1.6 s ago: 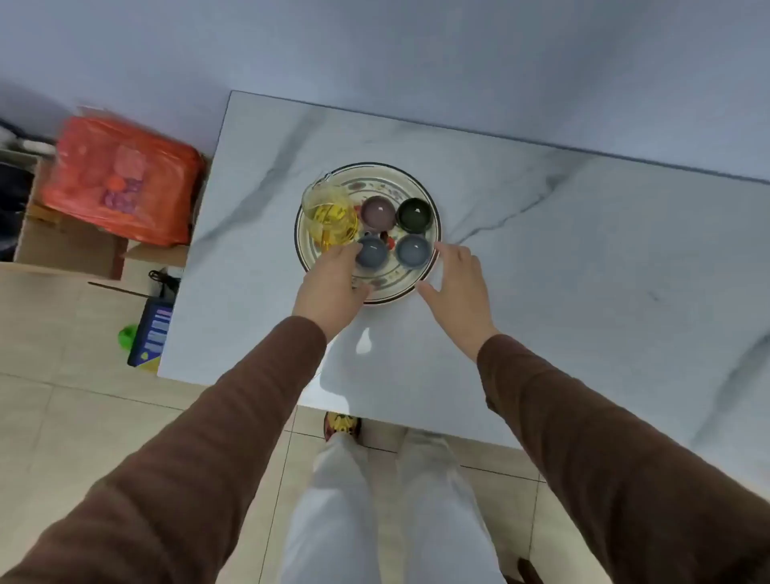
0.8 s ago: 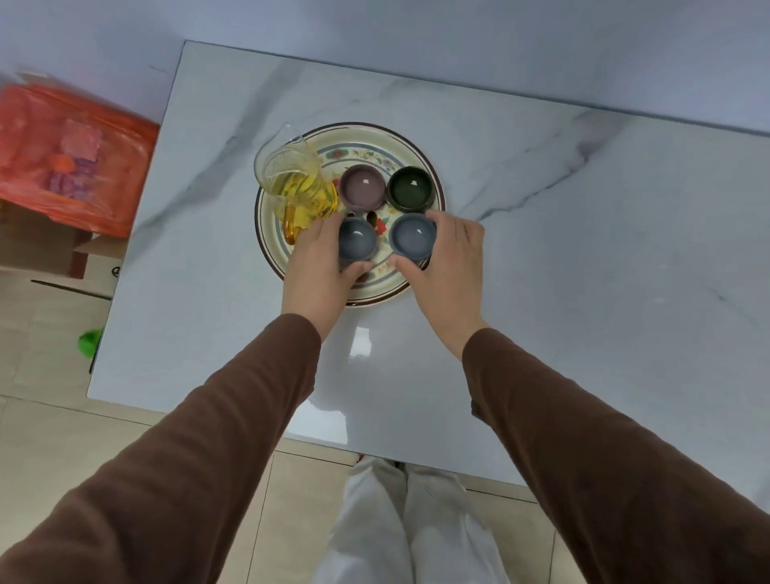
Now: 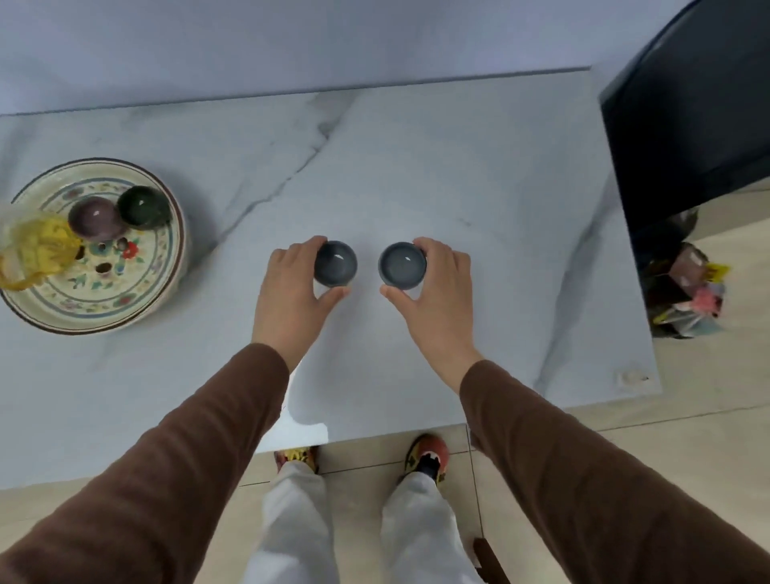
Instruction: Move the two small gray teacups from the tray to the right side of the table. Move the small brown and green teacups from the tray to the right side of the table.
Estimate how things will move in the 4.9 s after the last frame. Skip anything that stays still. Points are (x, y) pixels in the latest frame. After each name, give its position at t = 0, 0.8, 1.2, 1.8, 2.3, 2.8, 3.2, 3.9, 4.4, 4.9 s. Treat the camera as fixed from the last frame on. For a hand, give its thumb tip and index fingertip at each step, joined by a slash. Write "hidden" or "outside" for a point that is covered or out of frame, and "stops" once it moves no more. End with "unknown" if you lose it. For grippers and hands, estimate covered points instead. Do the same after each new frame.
small gray teacup: (334, 264) (475, 227) (487, 223) stops
small gray teacup: (402, 265) (533, 228) (538, 219) stops
small brown teacup: (95, 219) (95, 219) (95, 219) (95, 219) (95, 219) (95, 219) (95, 219) (100, 217) (124, 230) (265, 277)
small dark green teacup: (143, 207) (143, 207) (143, 207) (143, 207) (143, 207) (143, 207) (143, 207) (141, 207) (175, 216) (326, 284)
left hand: (345, 287)/(327, 245) (481, 247)/(470, 210) (492, 242)/(480, 205) (456, 262)/(440, 224) (282, 327)/(263, 284) (148, 304)/(119, 262) (102, 263)/(70, 220) (110, 233)/(68, 189) (138, 252)/(104, 206) (273, 304)/(254, 252)
right hand: (384, 287)/(417, 244) (516, 244)/(542, 213) (524, 236)/(546, 203) (514, 248)/(517, 213) (338, 306)/(339, 267) (214, 278)/(218, 239) (153, 245)/(162, 206) (135, 233)/(143, 185) (155, 241)/(180, 195) (301, 303)/(339, 262)

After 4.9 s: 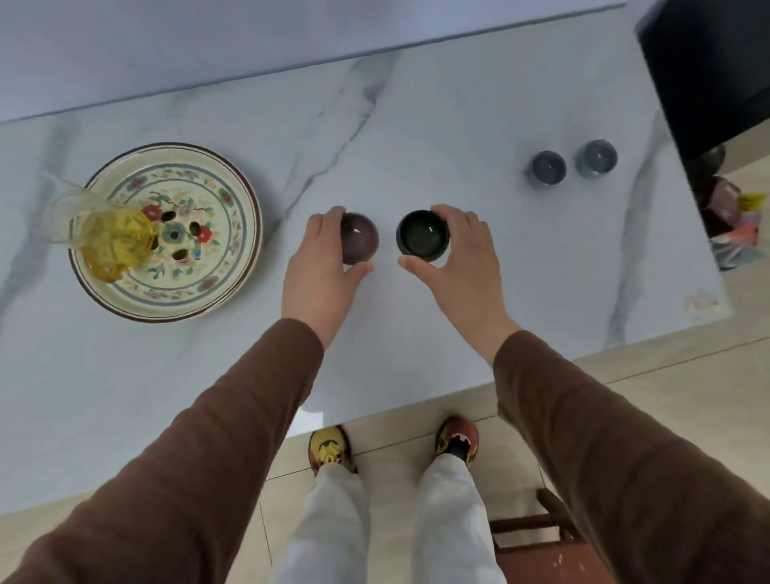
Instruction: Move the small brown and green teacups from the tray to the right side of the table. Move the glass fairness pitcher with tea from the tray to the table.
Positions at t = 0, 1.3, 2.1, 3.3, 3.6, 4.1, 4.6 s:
small brown teacup: (355, 238) (564, 221) (557, 220) stops
small dark green teacup: (422, 236) (613, 209) (604, 208) stops
glass fairness pitcher: (99, 231) (99, 231) (99, 231) (99, 231) (99, 231) (99, 220) (186, 217)
left hand: (370, 263)/(345, 213) (576, 240)/(562, 201) (557, 252)/(535, 210) (145, 346)/(110, 317) (78, 322)/(55, 289) (85, 292)/(65, 260) (155, 289)/(139, 252)
right hand: (402, 257)/(432, 213) (603, 228)/(617, 190) (609, 216)/(618, 176) (210, 291)/(209, 257) (99, 285)/(117, 259) (82, 256)/(82, 267) (192, 254)/(184, 273)

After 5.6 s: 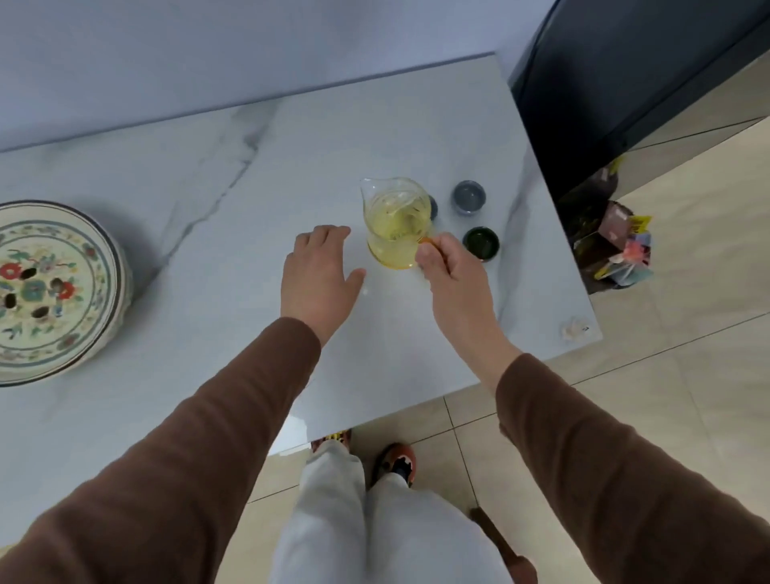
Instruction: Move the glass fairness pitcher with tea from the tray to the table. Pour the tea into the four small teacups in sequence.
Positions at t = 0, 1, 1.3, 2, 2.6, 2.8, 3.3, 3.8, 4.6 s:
glass fairness pitcher: (398, 222) (491, 167) (480, 165) (481, 181) (479, 184) (474, 185) (466, 185) stops
left hand: (358, 270)/(343, 233) (430, 223)/(406, 190) (431, 224)/(411, 185) (430, 226)/(414, 197) (429, 225)/(411, 195) stops
right hand: (424, 247)/(426, 269) (533, 150)/(528, 168) (514, 144)/(511, 159) (499, 164)/(502, 171) (478, 169)/(490, 179) (472, 168)/(486, 177) (455, 175)/(480, 176) (447, 175)/(472, 174) (446, 173)/(470, 171)

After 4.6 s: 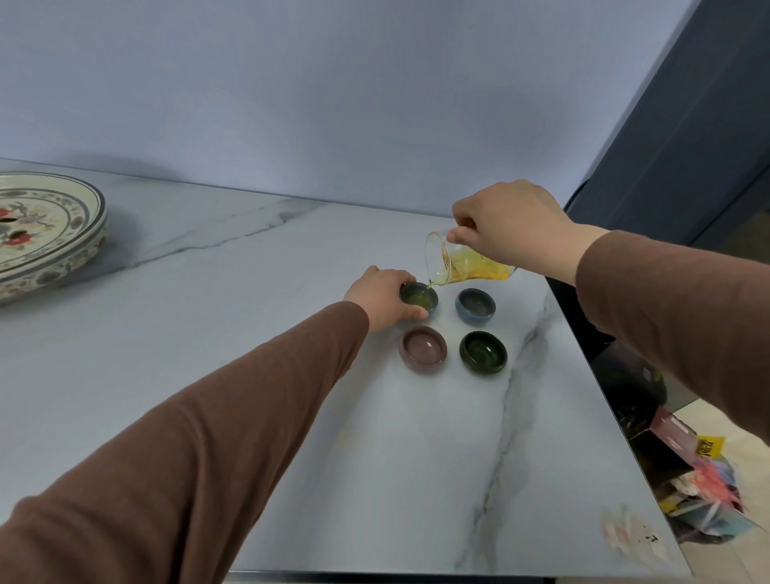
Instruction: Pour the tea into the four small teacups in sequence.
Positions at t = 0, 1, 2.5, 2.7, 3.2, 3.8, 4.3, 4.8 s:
glass fairness pitcher: (469, 258) (492, 284) (473, 313) (472, 312) (471, 309) (492, 314) (557, 298) (565, 282)
left hand: (427, 311)/(413, 281) (421, 317)/(403, 274) (432, 368)/(421, 325) (432, 369)/(421, 326) (433, 369)/(417, 326) (434, 368)/(417, 325) (461, 318)/(444, 280) (487, 316)/(468, 282)
right hand: (448, 225)/(475, 230) (502, 241)/(516, 265) (464, 278)/(493, 282) (460, 278)/(491, 283) (457, 275)/(489, 280) (495, 274)/(523, 292) (567, 249)/(584, 276) (555, 244)/(585, 262)

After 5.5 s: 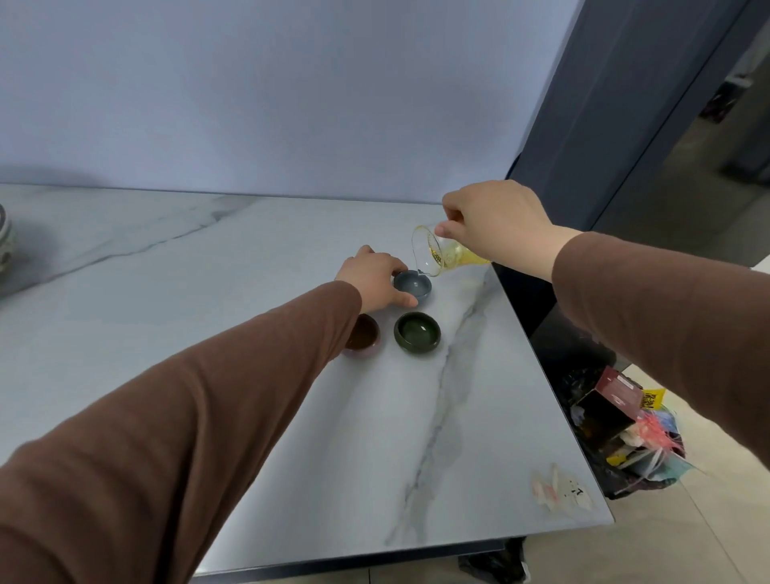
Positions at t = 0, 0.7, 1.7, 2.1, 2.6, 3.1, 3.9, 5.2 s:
glass fairness pitcher: (449, 249) (433, 243) (463, 253) (482, 277) (483, 295) (451, 299) (431, 294) (436, 278)
left hand: (418, 299)/(405, 270) (418, 299)/(405, 268) (420, 299)/(405, 267) (414, 299)/(405, 272) (422, 349)/(409, 312) stops
right hand: (437, 219)/(463, 224) (421, 217)/(447, 219) (455, 219)/(477, 231) (473, 234)/(499, 256) (463, 265)/(498, 273) (435, 280)/(464, 273) (415, 290)/(440, 280) (440, 310)/(459, 296)

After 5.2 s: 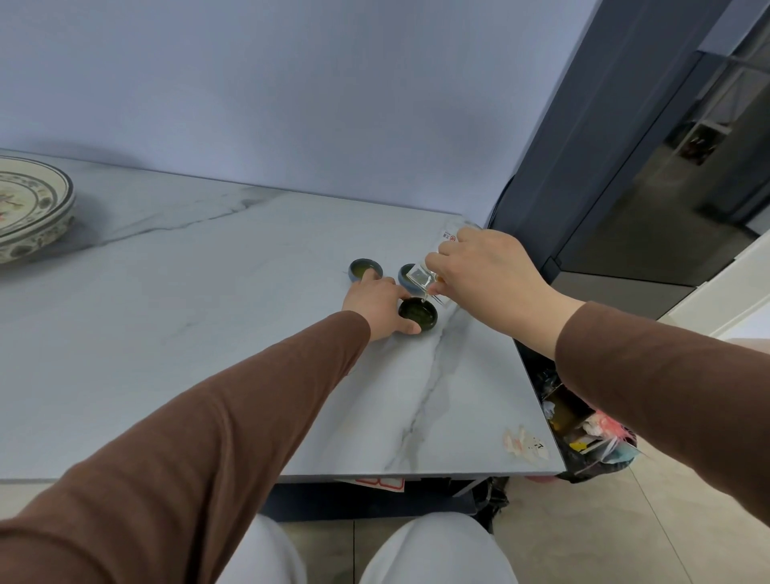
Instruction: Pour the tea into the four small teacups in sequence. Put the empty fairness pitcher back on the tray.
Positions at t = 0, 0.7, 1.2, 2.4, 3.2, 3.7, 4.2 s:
glass fairness pitcher: (440, 264) (465, 285) (458, 290) (236, 172) outside outside outside
left hand: (420, 326)/(410, 299) (420, 326)/(410, 297) (396, 301)/(390, 270) (160, 203)/(166, 209) outside outside outside
right hand: (441, 289)/(457, 279) (461, 264)/(491, 277) (485, 248)/(495, 279) (274, 148)/(273, 178) outside outside outside

